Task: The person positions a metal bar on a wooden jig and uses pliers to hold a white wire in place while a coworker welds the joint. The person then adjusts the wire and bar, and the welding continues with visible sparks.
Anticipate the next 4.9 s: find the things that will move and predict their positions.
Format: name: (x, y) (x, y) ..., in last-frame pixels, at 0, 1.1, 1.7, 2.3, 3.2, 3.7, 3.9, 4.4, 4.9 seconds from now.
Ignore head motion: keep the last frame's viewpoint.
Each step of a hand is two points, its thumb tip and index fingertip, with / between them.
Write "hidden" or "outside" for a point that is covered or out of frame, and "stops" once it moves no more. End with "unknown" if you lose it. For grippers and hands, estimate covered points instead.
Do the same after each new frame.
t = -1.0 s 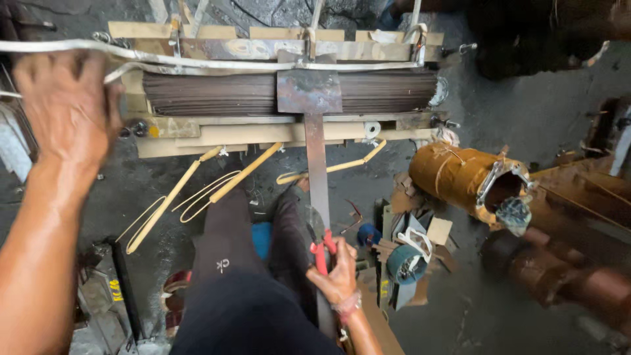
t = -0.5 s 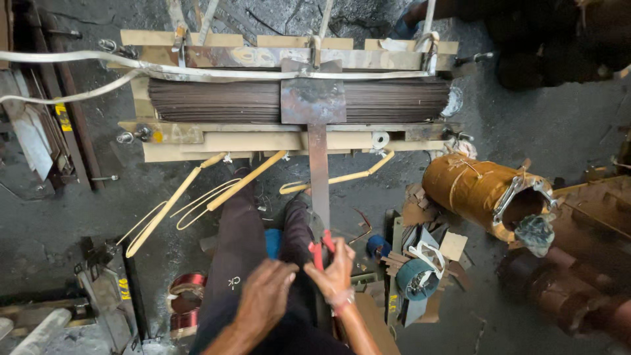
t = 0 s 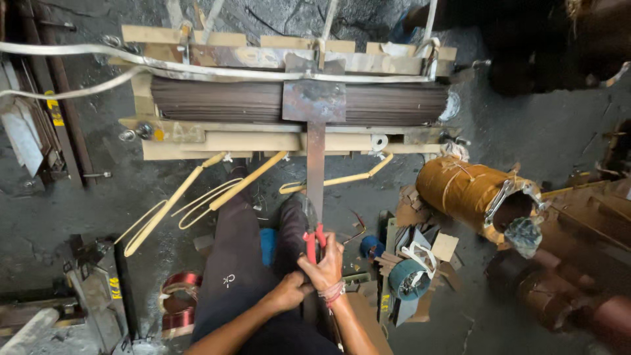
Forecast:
red-handled pliers: (314, 237) (423, 88) (408, 128) (369, 101) (338, 102) (344, 106) (354, 111) (344, 119) (351, 190)
long white wire: (209, 71) (231, 76) (233, 78) (229, 76) (229, 75) (221, 72) (231, 76) stops
left hand: (317, 287)/(315, 283) (127, 64)/(123, 48) (140, 72)/(128, 60) (141, 64)/(110, 42) (142, 63)/(122, 39) (164, 63)/(136, 32) (159, 68)/(132, 43) (145, 78)/(118, 47) (143, 76)/(120, 49)
right hand: (302, 257)/(318, 239) (418, 92)/(477, 87) (399, 150)/(401, 166) (358, 144)/(350, 156) (350, 135)/(340, 150) (350, 127)/(340, 141) (363, 135)/(347, 153) (340, 151)/(328, 162) (354, 220)/(360, 223)

